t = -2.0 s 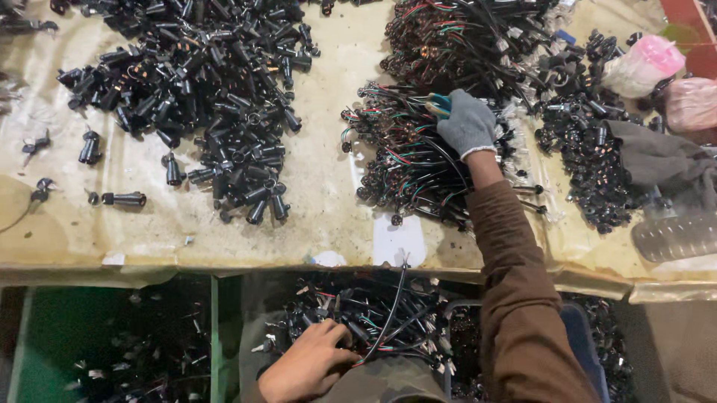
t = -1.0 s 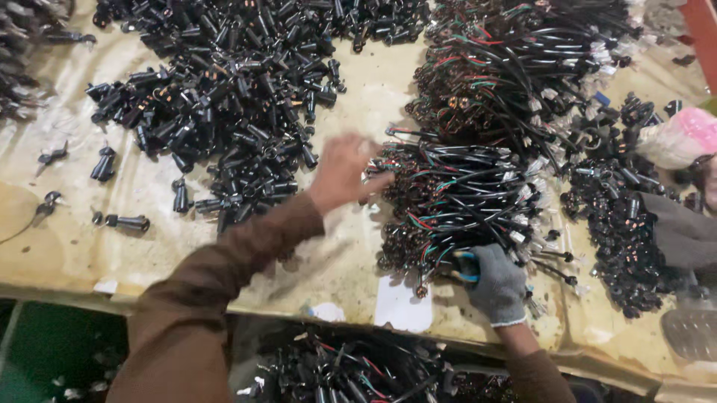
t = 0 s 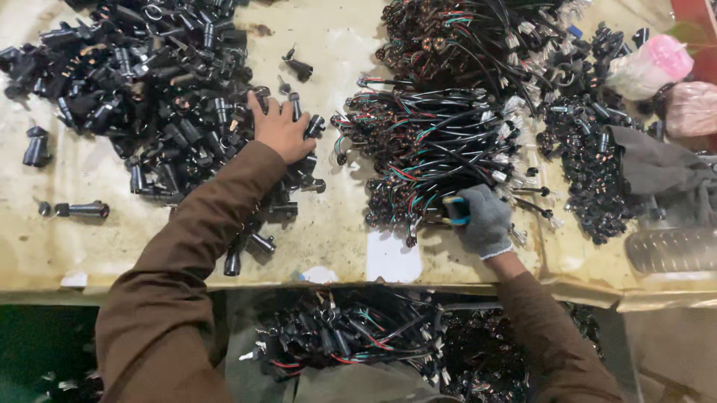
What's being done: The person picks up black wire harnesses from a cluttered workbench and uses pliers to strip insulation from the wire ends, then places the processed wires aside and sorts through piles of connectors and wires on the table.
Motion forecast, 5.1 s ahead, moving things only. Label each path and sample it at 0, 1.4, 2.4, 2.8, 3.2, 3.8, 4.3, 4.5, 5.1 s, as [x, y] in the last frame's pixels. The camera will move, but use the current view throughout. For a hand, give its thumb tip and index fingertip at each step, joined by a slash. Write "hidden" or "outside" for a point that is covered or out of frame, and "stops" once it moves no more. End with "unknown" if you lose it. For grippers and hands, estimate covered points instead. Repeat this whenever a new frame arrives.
teal and yellow pliers: [454, 212] [376, 289] [390, 394] [373, 397] outside [488, 321] [461, 229] [364, 297] [357, 290]
bunch of black switch barrels: [274, 140] [264, 228] stops
black wire harness: hidden [421, 261] [350, 308] [346, 318] [355, 346] outside hidden hidden hidden
black switch barrel: hidden [289, 178] [356, 382] [339, 382] [356, 398] outside hidden hidden hidden
black wire harness: hidden hidden hidden hidden hidden hidden hidden [396, 252] [404, 238]
black switch barrel: hidden hidden [205, 317] [205, 317] [205, 317] [205, 317] [205, 318] [210, 297] [257, 298]
left hand: [321, 140]/[312, 111] [303, 179]/[322, 153] [381, 399]/[384, 377] [359, 402]/[359, 377] outside/[372, 386] outside [227, 320]/[204, 296] [233, 305]/[229, 287] [263, 302]/[266, 281]
right hand: [448, 204]/[460, 194] [371, 301]/[381, 285] outside/[382, 395] outside/[352, 390] outside [451, 292]/[447, 292] [420, 217]/[427, 227] [355, 303]/[366, 288] [370, 302]/[354, 280]

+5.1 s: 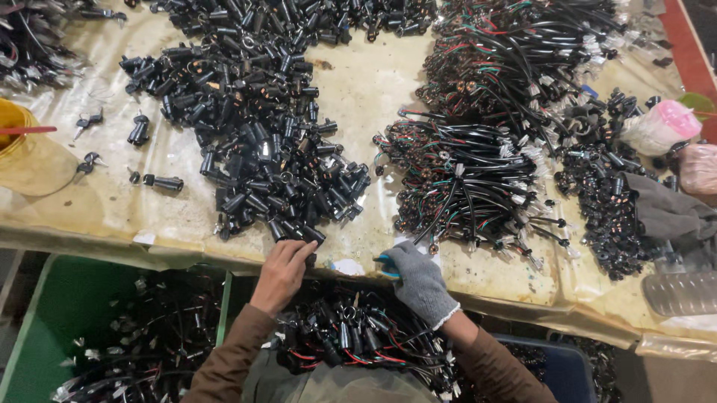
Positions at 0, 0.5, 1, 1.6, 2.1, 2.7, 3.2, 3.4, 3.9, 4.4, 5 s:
teal and yellow pliers: [387, 266] [393, 265] [402, 336] [487, 381] [409, 215] [381, 260] [415, 192] [445, 169] [375, 232] [382, 213] [333, 219]
black wire harness: [432, 224] [436, 224] [374, 269] [411, 303] [411, 374] hidden hidden hidden hidden hidden hidden
black switch barrel: [305, 253] [307, 246] [372, 339] [393, 373] [367, 349] hidden hidden hidden hidden hidden hidden
black switch barrel: hidden hidden hidden hidden hidden [353, 171] [335, 177] [296, 225] [276, 280] [297, 287] [287, 304]
black wire harness: hidden hidden hidden hidden hidden hidden hidden hidden [383, 236] [363, 226] [364, 228]
left hand: [306, 262]/[312, 242] [316, 258]/[317, 239] [384, 348]/[386, 332] [420, 392]/[416, 368] [348, 386]/[380, 363] [382, 187]/[379, 165] [353, 179]/[335, 155] [323, 221]/[303, 195] [291, 289]/[276, 270] [313, 292]/[295, 277] [311, 301]/[285, 295]
right hand: [397, 280]/[385, 256] [392, 271]/[392, 255] [382, 339]/[380, 321] [464, 402]/[449, 395] [414, 226]/[412, 212] [375, 257]/[389, 245] [424, 194]/[427, 185] [428, 169]/[442, 157] [366, 239]/[376, 222] [363, 229]/[368, 213] [324, 228]/[339, 213]

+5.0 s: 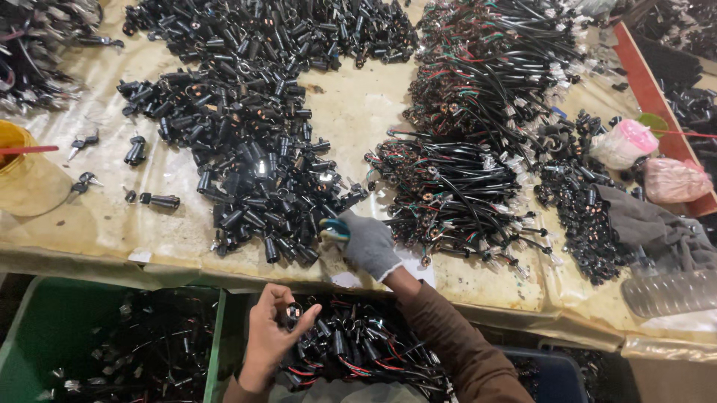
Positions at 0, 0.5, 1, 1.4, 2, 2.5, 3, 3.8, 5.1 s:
teal and yellow pliers: [334, 229] [328, 239] [378, 190] [357, 259] [358, 261] [496, 290] [405, 335] [450, 345] [388, 262]
black switch barrel: [291, 313] [287, 314] [283, 318] [292, 300] [295, 283] [356, 322] [374, 340] [388, 354] hidden
black wire harness: [364, 237] [375, 238] [369, 235] [379, 251] [391, 236] [438, 239] [374, 270] [400, 292] hidden
black wire harness: [383, 221] [380, 222] [379, 221] [379, 221] [379, 221] [379, 221] [379, 221] [379, 221] [404, 237]
left hand: [315, 309]/[289, 304] [302, 311]/[297, 315] [305, 310]/[295, 313] [308, 293]/[299, 290] [312, 283]/[306, 268] [378, 327]/[375, 316] [384, 363]/[388, 340] [409, 369]/[410, 350] [367, 200]/[360, 185]
right hand: [325, 238]/[339, 224] [320, 248]/[335, 230] [358, 202]/[366, 192] [350, 266]/[350, 248] [354, 268]/[363, 255] [429, 281]/[427, 273] [387, 342]/[385, 331] [416, 353]/[422, 351] [390, 276]/[392, 249]

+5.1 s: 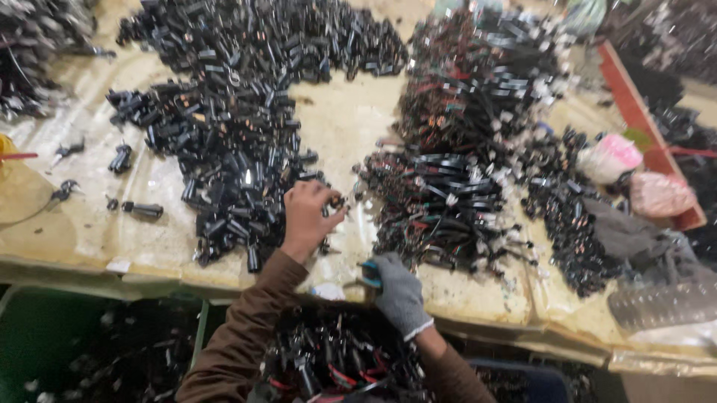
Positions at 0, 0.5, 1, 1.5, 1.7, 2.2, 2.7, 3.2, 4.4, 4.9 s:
teal and yellow pliers: [369, 274] [379, 269] [384, 337] [473, 360] [455, 385] [405, 264] [406, 206] [366, 278] [340, 285] [351, 277]
black wire harness: [387, 249] [398, 246] [359, 274] [389, 309] [389, 303] [385, 373] hidden hidden hidden hidden
black switch barrel: [334, 203] [342, 295] [353, 342] [382, 385] [378, 372] [347, 367] hidden hidden hidden hidden
black wire harness: hidden hidden hidden hidden hidden hidden hidden [392, 236] [383, 252] [388, 248]
black wire harness: hidden hidden hidden hidden hidden hidden hidden [405, 230] [374, 244] [374, 244]
black switch barrel: hidden hidden hidden hidden hidden hidden hidden hidden [327, 221] [313, 253]
left hand: [347, 212]/[339, 196] [353, 305]/[358, 298] [367, 362]/[366, 343] [397, 402]/[401, 379] [402, 387]/[406, 367] outside/[360, 375] [331, 332]/[337, 306] [329, 254]/[337, 238] [339, 235]/[339, 222] [331, 261]/[317, 243]
right hand: [370, 288]/[372, 261] [372, 275]/[379, 260] [366, 342]/[364, 330] [436, 399]/[430, 384] [426, 387]/[420, 377] [396, 259]/[398, 248] [388, 214]/[393, 204] [387, 234]/[385, 232] [335, 301]/[339, 279] [344, 280]/[354, 268]

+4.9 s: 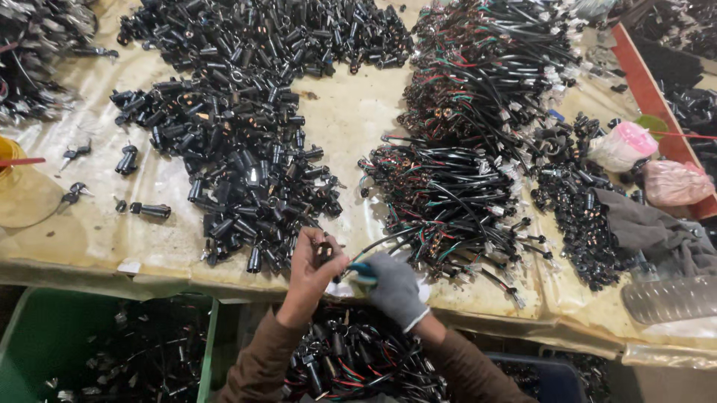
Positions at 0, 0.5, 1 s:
teal and yellow pliers: [361, 274] [392, 344] [476, 355]
black wire harness: [398, 245] [364, 272] [388, 297]
black switch barrel: [323, 252] [363, 344] [385, 372]
left hand: [341, 260]/[326, 242] [387, 366]/[384, 354] [394, 382]/[392, 359]
right hand: [354, 278]/[364, 266] [392, 365]/[381, 339] [466, 376]/[437, 369]

